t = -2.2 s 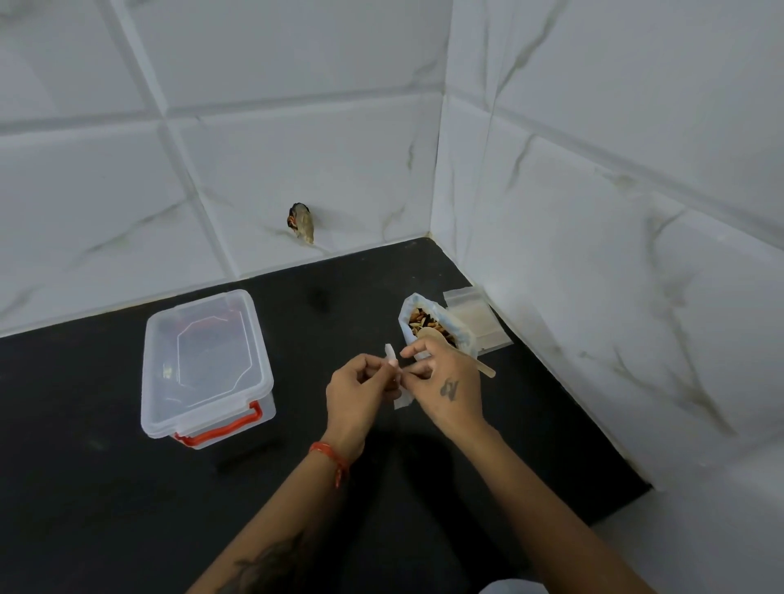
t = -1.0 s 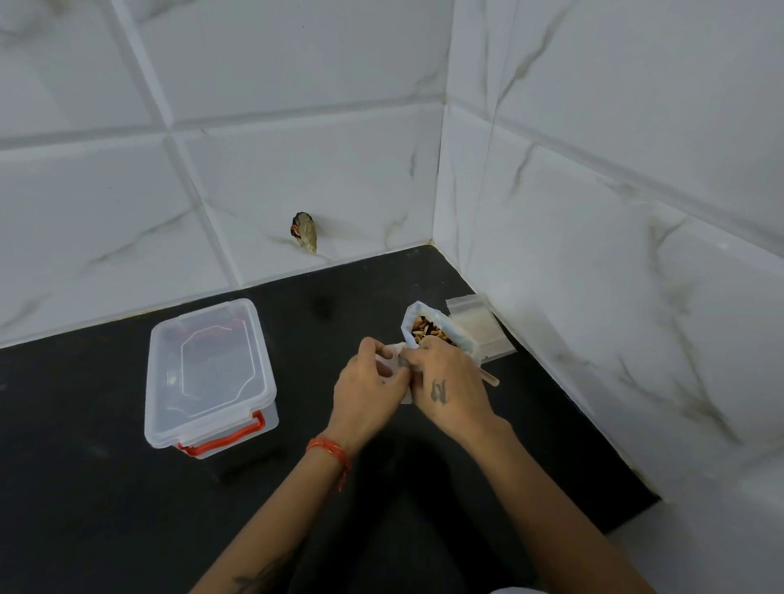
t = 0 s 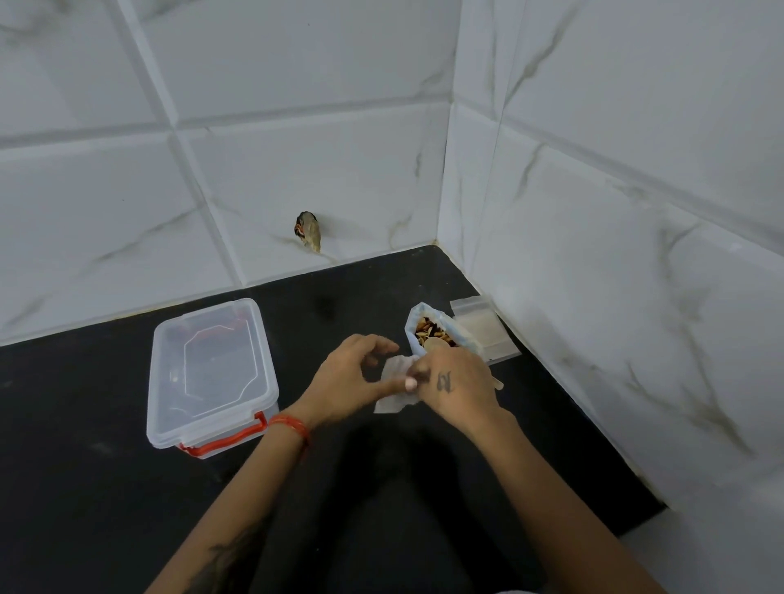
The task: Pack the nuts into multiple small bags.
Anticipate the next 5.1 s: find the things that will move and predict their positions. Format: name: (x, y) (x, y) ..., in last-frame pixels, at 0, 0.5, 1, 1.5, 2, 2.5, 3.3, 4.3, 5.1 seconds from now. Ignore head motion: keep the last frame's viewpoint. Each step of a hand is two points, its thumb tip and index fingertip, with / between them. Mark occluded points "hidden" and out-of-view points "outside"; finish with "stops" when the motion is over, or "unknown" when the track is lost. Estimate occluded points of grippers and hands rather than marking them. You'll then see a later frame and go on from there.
small clear zip bag: (396, 383) (394, 377) (394, 375) (406, 371) (417, 375) (420, 373) (413, 358) (409, 365) (416, 367)
small wooden spoon: (492, 381) (472, 363) (458, 352) (468, 335) (473, 338) (472, 345) (478, 327) (484, 332) (476, 344)
left hand: (414, 381)/(401, 345) (416, 406)/(409, 346) (411, 406)/(397, 353) (427, 395)/(408, 347) (437, 395)/(420, 351) (439, 393)/(420, 352) (436, 380)/(413, 337) (437, 382)/(415, 341) (439, 383)/(420, 340)
right hand: (410, 369)/(409, 370) (404, 362)/(400, 352) (476, 368)/(482, 367) (480, 352)/(479, 358) (487, 351)/(488, 355) (480, 364)/(481, 363) (496, 346)/(497, 347) (488, 345)/(484, 348) (483, 364)/(482, 362)

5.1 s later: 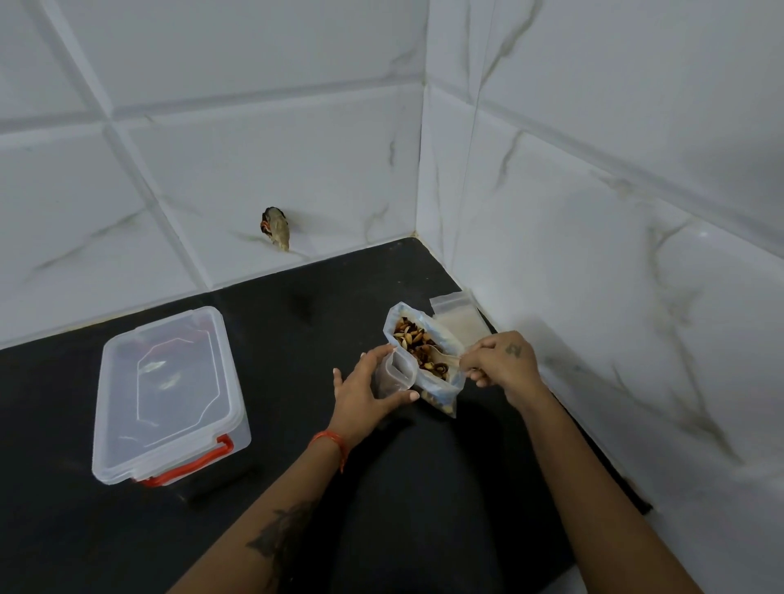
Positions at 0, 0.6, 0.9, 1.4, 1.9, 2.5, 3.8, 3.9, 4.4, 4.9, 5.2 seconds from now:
small wooden spoon: (452, 360) (455, 360) (458, 348) (408, 370) (436, 338) (449, 356) (457, 360) (461, 357) (427, 367) (412, 370) (399, 381)
left hand: (419, 390)/(398, 345) (413, 386)/(389, 344) (420, 384)/(394, 339) (420, 386)/(402, 347) (415, 387)/(394, 348) (412, 390)/(389, 349) (418, 386)/(396, 344) (419, 388)/(397, 345) (421, 387)/(404, 350) (412, 389)/(402, 357) (410, 389)/(405, 363)
right hand: (464, 368)/(463, 366) (472, 368)/(472, 368) (480, 354)/(481, 356) (410, 373)/(411, 369) (456, 339)/(451, 336) (463, 368)/(462, 371) (476, 369)/(475, 367) (483, 366)/(483, 365) (439, 363)/(439, 370) (415, 351)/(412, 356) (402, 365)/(395, 353)

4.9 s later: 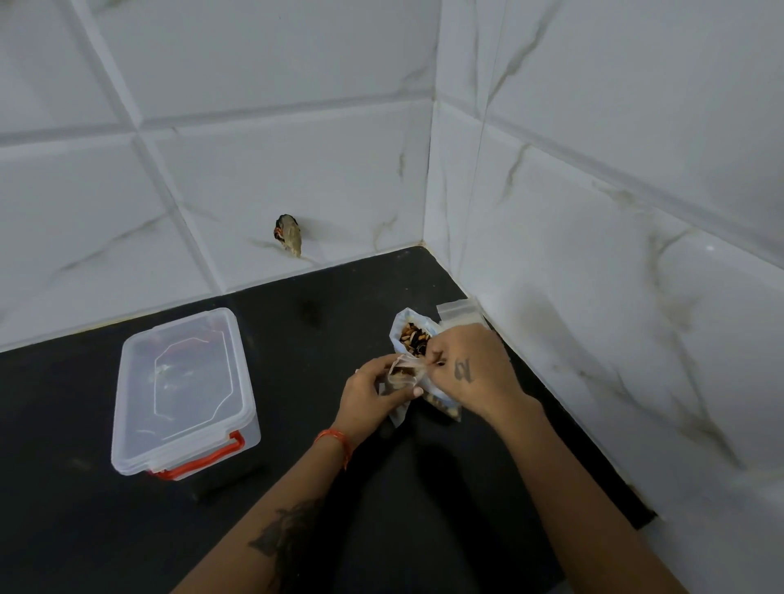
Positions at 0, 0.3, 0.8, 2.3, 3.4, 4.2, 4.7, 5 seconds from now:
small clear zip bag: (402, 383) (401, 390) (396, 389) (396, 407) (382, 439) stops
small wooden spoon: (419, 371) (406, 382) (437, 354) hidden (453, 370) stops
left hand: (419, 391)/(409, 360) (416, 391)/(412, 366) (417, 388)/(405, 362) (379, 380)/(385, 378) (371, 416)/(376, 417) (368, 414)/(370, 415) (367, 414)/(369, 419) (364, 412)/(364, 421)
right hand: (422, 353)/(419, 358) (410, 366)/(403, 356) (457, 350)/(449, 348) (408, 374)/(405, 371) (378, 412)/(380, 409) (380, 410)/(380, 406) (391, 413)/(387, 413) (395, 409)/(390, 406)

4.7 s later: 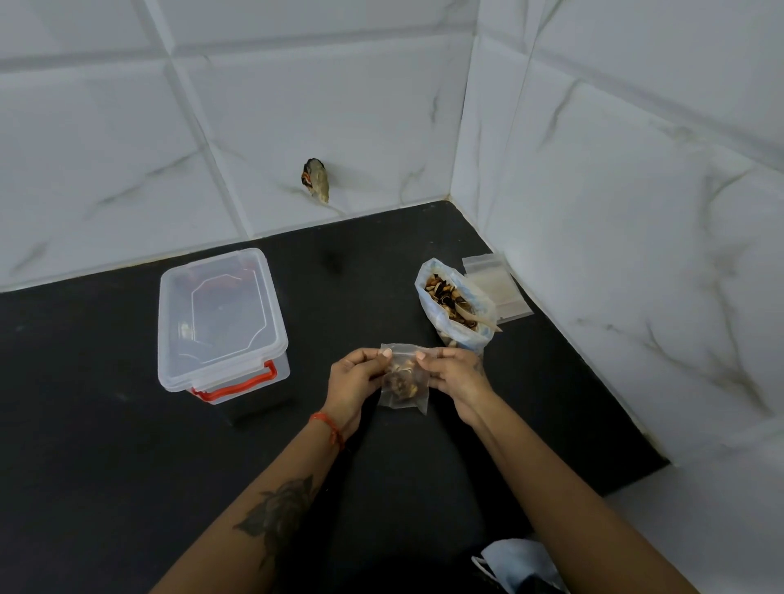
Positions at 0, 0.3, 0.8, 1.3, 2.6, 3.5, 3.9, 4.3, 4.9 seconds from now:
small clear zip bag: (404, 377) (404, 377) (399, 365) (406, 363) (306, 248) (306, 265) stops
small clear zip bag: (496, 287) (496, 287) (496, 287) (496, 287) (496, 287) (496, 287) (496, 287) (492, 285) (490, 237)
left hand: (392, 355)/(394, 359) (389, 353)/(389, 361) (380, 339)/(386, 345) (380, 328)/(385, 339) (347, 306)/(313, 282) (361, 314)/(342, 287) (417, 330)/(394, 304) (413, 331)/(398, 311) (417, 314)/(399, 294)
right hand: (415, 355)/(411, 356) (420, 352)/(414, 350) (412, 400)/(416, 383) (403, 360)/(397, 361) (323, 242)/(319, 244) (414, 216)/(414, 211) (504, 257)/(485, 234) (492, 263)/(479, 256) (518, 215)/(506, 212)

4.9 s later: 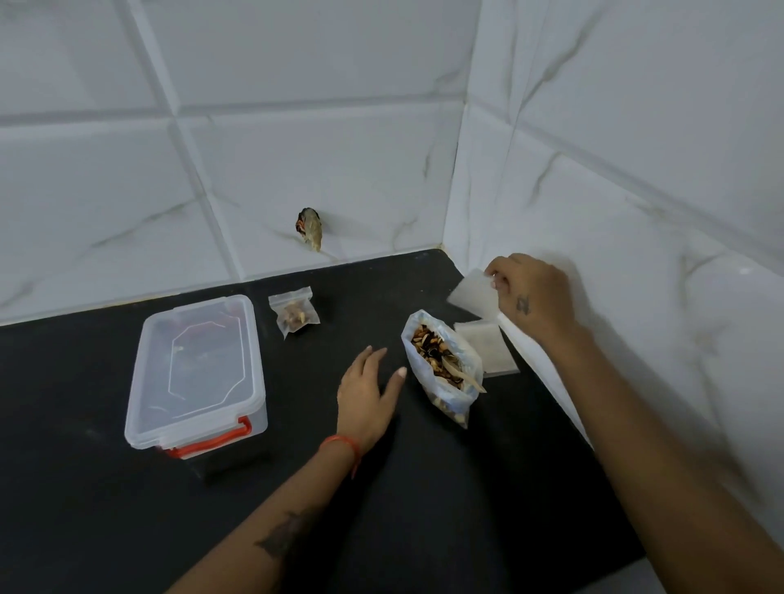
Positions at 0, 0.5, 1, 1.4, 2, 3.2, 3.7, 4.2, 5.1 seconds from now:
small clear zip bag: (475, 295) (426, 372) (421, 395) (405, 395) (409, 379) (394, 389) (409, 391) stops
left hand: (401, 368)/(385, 346) (434, 360)/(427, 360) (418, 362)/(417, 363) (405, 356)/(404, 360) (419, 415)/(422, 335) (417, 409)/(402, 360) (429, 410)/(411, 371) (428, 406)/(415, 367) (427, 405)/(411, 363)
right hand: (503, 274)/(491, 270) (427, 378)/(429, 363) (420, 370)/(438, 361) (426, 368)/(420, 355) (410, 383)/(414, 361) (464, 373)/(480, 381) (481, 370)/(479, 371) (470, 379)/(470, 375) (493, 376)/(495, 378)

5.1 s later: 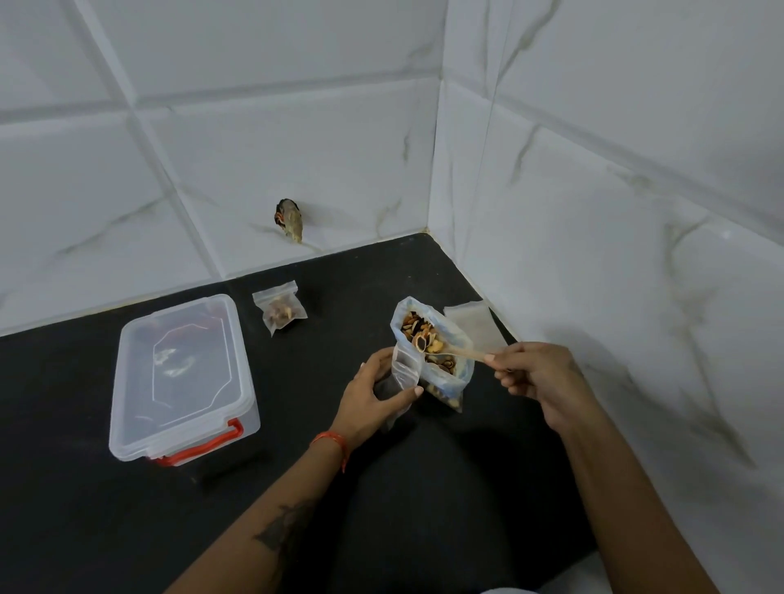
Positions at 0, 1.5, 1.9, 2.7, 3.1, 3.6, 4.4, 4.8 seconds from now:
small wooden spoon: (466, 353) (458, 350) (448, 354) (454, 362) (469, 350) (438, 363) (420, 368) (414, 375)
left hand: (421, 392)/(402, 351) (424, 388)/(402, 342) (426, 388)/(403, 345) (425, 387)/(407, 348) (427, 388)/(407, 348) (425, 387)/(412, 350) (397, 368)/(396, 376) (401, 366)/(402, 374)
right hand: (485, 359)/(486, 361) (478, 355)/(470, 355) (462, 360)/(461, 357) (464, 368)/(467, 367) (494, 358)/(495, 357) (448, 353)/(441, 359) (426, 359)/(418, 359) (411, 365)/(411, 363)

